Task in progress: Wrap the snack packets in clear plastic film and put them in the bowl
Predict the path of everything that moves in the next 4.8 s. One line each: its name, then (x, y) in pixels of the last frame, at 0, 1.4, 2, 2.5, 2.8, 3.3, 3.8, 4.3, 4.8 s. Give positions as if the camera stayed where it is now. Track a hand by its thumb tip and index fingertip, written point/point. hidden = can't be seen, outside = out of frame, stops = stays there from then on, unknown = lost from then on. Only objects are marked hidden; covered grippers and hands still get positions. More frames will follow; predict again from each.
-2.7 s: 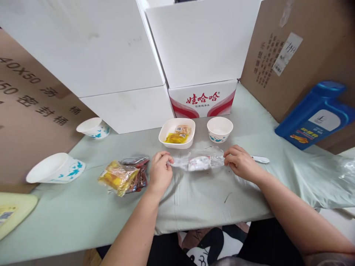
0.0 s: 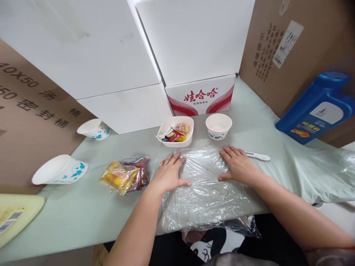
clear plastic film sheet: (204, 189) (200, 186) (205, 189) (196, 182) (199, 180) (209, 201) (208, 208) (207, 200) (207, 202)
left hand: (188, 181)/(185, 160) (169, 151)/(163, 144) (195, 189)/(197, 165) (191, 195)/(186, 193) (186, 216)/(188, 210) (177, 205)/(180, 203) (181, 190)/(183, 191) (182, 181)/(182, 183) (181, 179)/(180, 180)
right hand: (217, 177)/(218, 152) (216, 181)/(211, 162) (218, 180)/(218, 151) (235, 212)/(227, 190) (238, 197)/(241, 203) (240, 186)/(243, 188) (236, 181)/(237, 185) (234, 171)/(232, 175) (238, 185)/(234, 183)

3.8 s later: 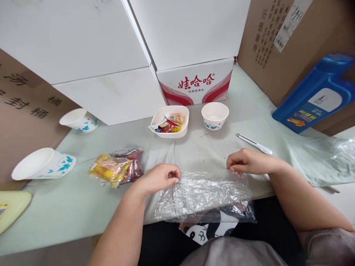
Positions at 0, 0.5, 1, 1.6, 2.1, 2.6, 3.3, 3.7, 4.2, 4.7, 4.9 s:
clear plastic film sheet: (204, 197) (203, 189) (202, 191) (203, 173) (202, 169) (202, 167) (202, 156) (201, 157) (202, 157) (203, 159) (210, 169)
left hand: (177, 180)/(179, 181) (177, 172)/(177, 173) (177, 169)/(175, 170) (176, 162)/(173, 162) (190, 175)/(194, 162) (176, 190)/(175, 185) (173, 155)/(175, 154) (172, 155)/(172, 154) (174, 154)/(173, 155) (186, 161)/(189, 156) (201, 178)/(207, 166)
right hand: (232, 171)/(232, 174) (230, 161)/(228, 164) (234, 174)/(229, 172) (231, 152)/(226, 151) (213, 182)/(206, 157) (231, 178)/(229, 176) (229, 150)/(230, 152) (225, 155)/(228, 152) (228, 152)/(231, 149) (227, 156)/(225, 152) (232, 180)/(219, 175)

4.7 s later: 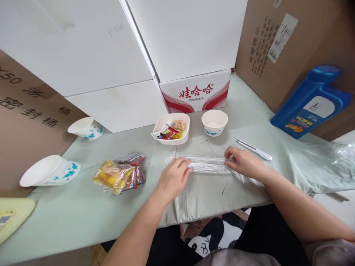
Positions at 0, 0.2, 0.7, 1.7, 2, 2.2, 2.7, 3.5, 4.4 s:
clear plastic film sheet: (204, 166) (211, 175) (214, 170) (209, 169) (207, 170) (204, 166) (208, 170) (205, 167) hidden
left hand: (187, 167)/(190, 162) (202, 184)/(207, 173) (210, 204)/(222, 184) (205, 181)/(209, 182) (198, 175)/(202, 175) (199, 173)/(200, 173) (201, 177)/(202, 165) (201, 180)/(204, 177) (127, 175)/(116, 161)
right hand: (228, 162)/(225, 158) (233, 186)/(219, 181) (218, 148)/(211, 153) (211, 171)/(203, 165) (212, 195)/(204, 172) (212, 173)/(206, 169) (213, 164)/(211, 161) (212, 165)/(205, 167) (218, 141)/(218, 139)

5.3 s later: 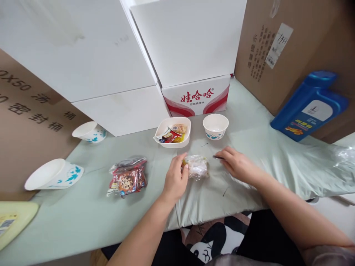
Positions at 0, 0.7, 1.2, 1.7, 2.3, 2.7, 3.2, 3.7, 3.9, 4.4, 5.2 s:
yellow snack packet: (195, 167) (200, 174) (192, 167) (192, 169) (194, 160) (193, 164) (194, 122) (175, 126) stops
clear plastic film sheet: (196, 166) (201, 173) (192, 167) (185, 181) (193, 170) (192, 174) (201, 180) (201, 180) (201, 180) (201, 188) (202, 196)
white utility knife: (229, 160) (245, 160) stops
left hand: (186, 165)/(188, 155) (194, 167)/(197, 163) (164, 158)/(154, 149) (193, 197)/(199, 202) (187, 168)/(189, 155) (192, 175)/(195, 160) (196, 187)/(192, 162) (197, 190)/(190, 166) (193, 183)/(182, 173) (188, 178)/(185, 161) (175, 224)/(179, 230)
right hand: (223, 160)/(216, 156) (208, 186)/(203, 165) (225, 158)/(220, 159) (225, 177)/(222, 187) (216, 171)/(215, 155) (202, 184)/(195, 167) (198, 127)/(197, 117) (189, 145)/(184, 141) (198, 193)/(191, 172) (209, 177)/(208, 155) (245, 202)/(238, 205)

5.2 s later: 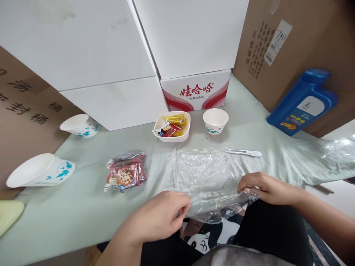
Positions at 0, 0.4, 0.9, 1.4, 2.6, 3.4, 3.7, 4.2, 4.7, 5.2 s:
clear plastic film sheet: (207, 185) (201, 174) (206, 170) (212, 165) (209, 162) (225, 181) (216, 173) (212, 172) stops
white utility knife: (243, 153) (243, 153) (243, 153) (261, 143) (258, 139) stops
left hand: (178, 214)/(183, 219) (175, 166)/(175, 165) (186, 166)/(187, 160) (203, 190)/(206, 171) (179, 161)/(179, 160) (223, 204)/(223, 179) (225, 211)/(229, 187) (224, 211)/(226, 183) (196, 175)/(206, 169) (204, 177)/(207, 172)
right hand: (246, 190)/(239, 194) (232, 162)/(229, 157) (231, 159)/(229, 151) (251, 142)/(253, 140) (240, 156)/(240, 155) (249, 184)/(243, 180) (227, 157)/(223, 161) (201, 151)/(200, 151) (203, 157)/(197, 151) (230, 206)/(216, 187)

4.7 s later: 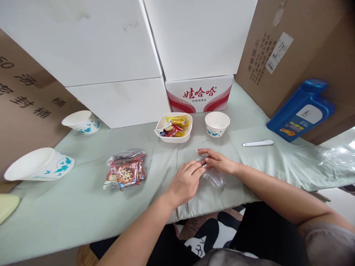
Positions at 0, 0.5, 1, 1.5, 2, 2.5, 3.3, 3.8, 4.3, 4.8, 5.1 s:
clear plastic film sheet: (211, 173) (213, 174) (218, 178) (212, 174) (209, 174) hidden hidden hidden hidden hidden hidden
white utility knife: (258, 143) (258, 143) (258, 143) (258, 143) (258, 143) (258, 143) (258, 143) (245, 149) (237, 148) (226, 166) (228, 164)
film-wrapped dark red snack packet: (128, 157) (128, 157) (128, 157) (128, 157) (128, 157) (128, 157) (131, 160) (167, 151) (171, 152) (196, 165) (202, 165)
left hand: (196, 176)/(206, 171) (204, 179)/(207, 173) (204, 185)/(214, 181) (203, 181)/(212, 176) (207, 184)/(212, 182) (202, 177)/(202, 178) (136, 154)/(116, 148) (183, 165)/(189, 160) (177, 157)/(171, 148) (185, 158)/(174, 146) (206, 178)/(206, 167)
right hand: (203, 159)/(198, 153) (229, 209)/(216, 189) (227, 192)/(220, 193) (210, 165)/(211, 165) (214, 179)/(209, 175) (216, 125)/(215, 125) (237, 139)/(238, 135) (244, 148)/(240, 148) (233, 148)/(228, 145) (220, 166)/(210, 163) (222, 160)/(212, 156)

